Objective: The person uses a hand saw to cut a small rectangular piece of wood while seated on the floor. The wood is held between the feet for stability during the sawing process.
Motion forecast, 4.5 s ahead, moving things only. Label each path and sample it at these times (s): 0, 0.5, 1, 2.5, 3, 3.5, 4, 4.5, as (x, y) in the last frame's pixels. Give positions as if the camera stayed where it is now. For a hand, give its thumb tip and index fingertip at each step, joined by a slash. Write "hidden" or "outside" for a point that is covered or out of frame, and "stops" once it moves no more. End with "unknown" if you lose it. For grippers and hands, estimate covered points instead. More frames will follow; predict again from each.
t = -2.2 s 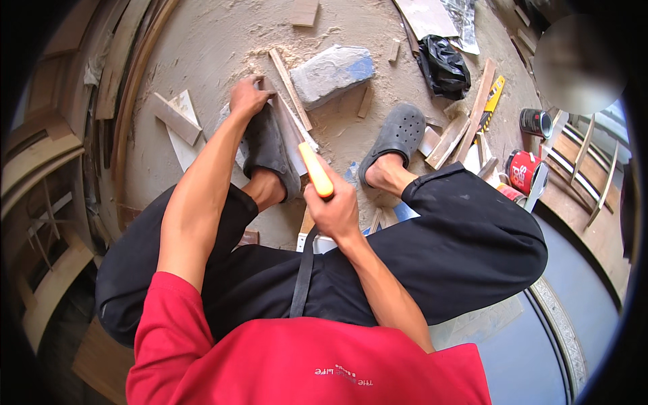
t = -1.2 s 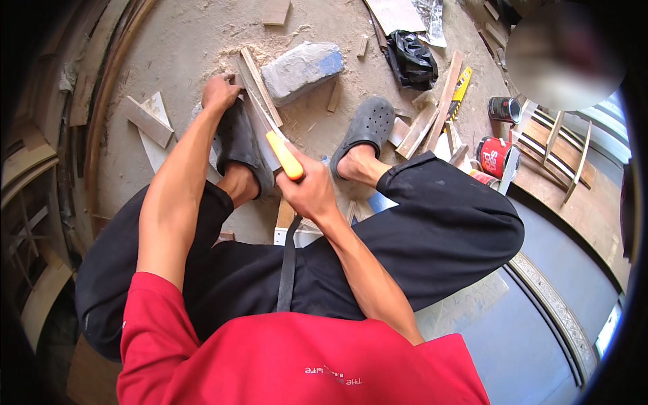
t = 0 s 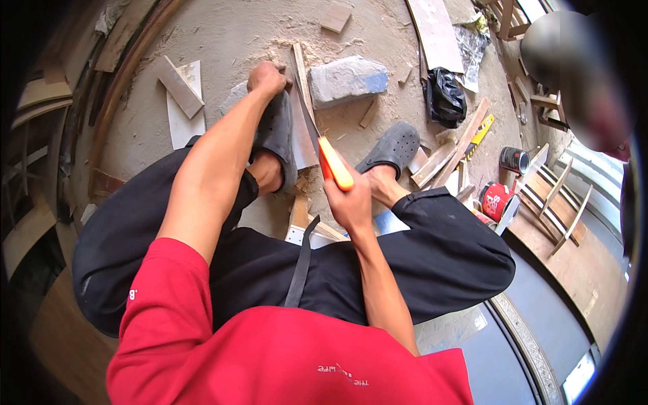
hand saw with orange-yellow handle: (320, 139) (326, 132) (328, 157) (320, 157) (320, 151) (325, 142) (332, 150) (326, 137)
left hand: (289, 83)/(284, 68) (292, 82)/(287, 67) (286, 83)/(285, 68) (277, 76)/(272, 65) (277, 76)/(274, 64) (283, 78)/(275, 67) (287, 78)/(280, 68) (289, 77)/(285, 69)
right hand: (331, 177)/(333, 148) (337, 177)/(338, 152) (339, 196)/(341, 167) (320, 205)/(336, 170) (314, 201)/(331, 165) (327, 188)/(337, 157) (343, 187)/(345, 160) (342, 181)/(342, 156)

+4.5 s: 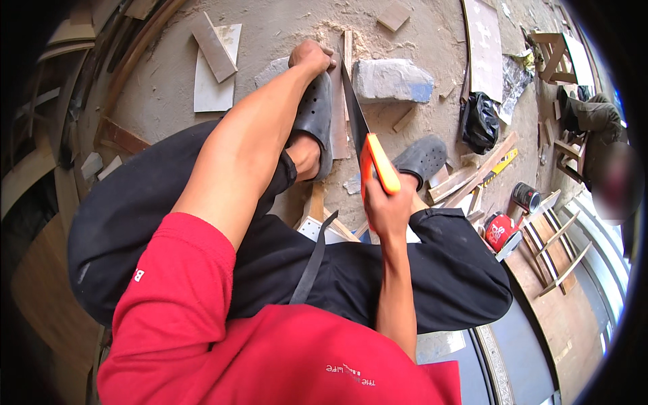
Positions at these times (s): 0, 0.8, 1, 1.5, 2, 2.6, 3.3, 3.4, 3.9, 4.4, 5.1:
hand saw with orange-yellow handle: (366, 136) (366, 152) (359, 130) (367, 139) (364, 145) (358, 157) (372, 161) (372, 151) (369, 150) (364, 134) (365, 132)
left hand: (332, 63)/(329, 53) (331, 67)/(321, 57) (331, 76)/(322, 57) (333, 106)/(325, 64) (317, 113)/(321, 68) (321, 109)/(322, 70) (324, 111)/(325, 63) stops
right hand: (372, 184)/(377, 158) (369, 192)/(378, 161) (363, 176)/(371, 150) (368, 183)/(375, 157) (372, 186)/(376, 164) (359, 206)/(369, 174) (380, 203)/(387, 173) (377, 197)/(384, 167) (374, 200)/(382, 169) (372, 185)/(379, 154) (368, 181)/(374, 150)

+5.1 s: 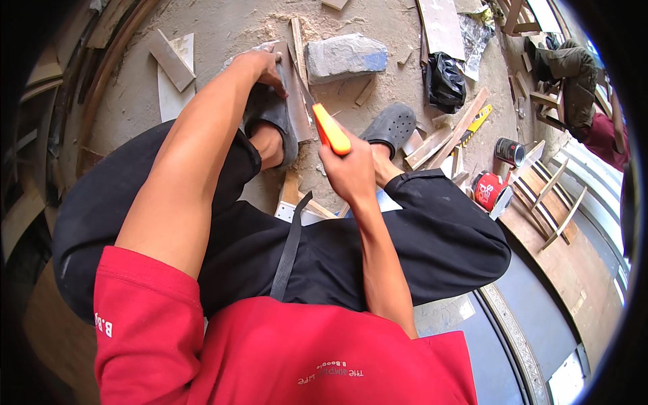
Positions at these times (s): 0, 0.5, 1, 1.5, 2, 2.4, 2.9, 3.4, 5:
hand saw with orange-yellow handle: (315, 106) (326, 135) (315, 108) (339, 138) (319, 130) (316, 116) (322, 131) (316, 108) (311, 112)
right hand: (327, 153)/(329, 122) (339, 169)/(341, 140) (330, 154)/(332, 126) (352, 178)/(354, 156) (328, 167)/(331, 142) (331, 161)/(333, 135) (335, 168)/(336, 140) (328, 153)/(330, 127) (318, 152)/(324, 121)

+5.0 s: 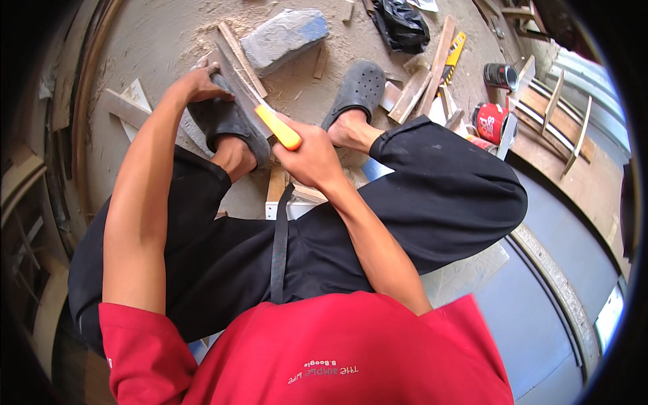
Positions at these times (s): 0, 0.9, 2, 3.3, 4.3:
hand saw with orange-yellow handle: (257, 108) (278, 125) (293, 131) (286, 135) (272, 133)
right hand: (278, 145)/(274, 112) (303, 167)/(297, 133) (317, 172)/(313, 143) (306, 167)/(300, 135) (298, 175)/(291, 139)

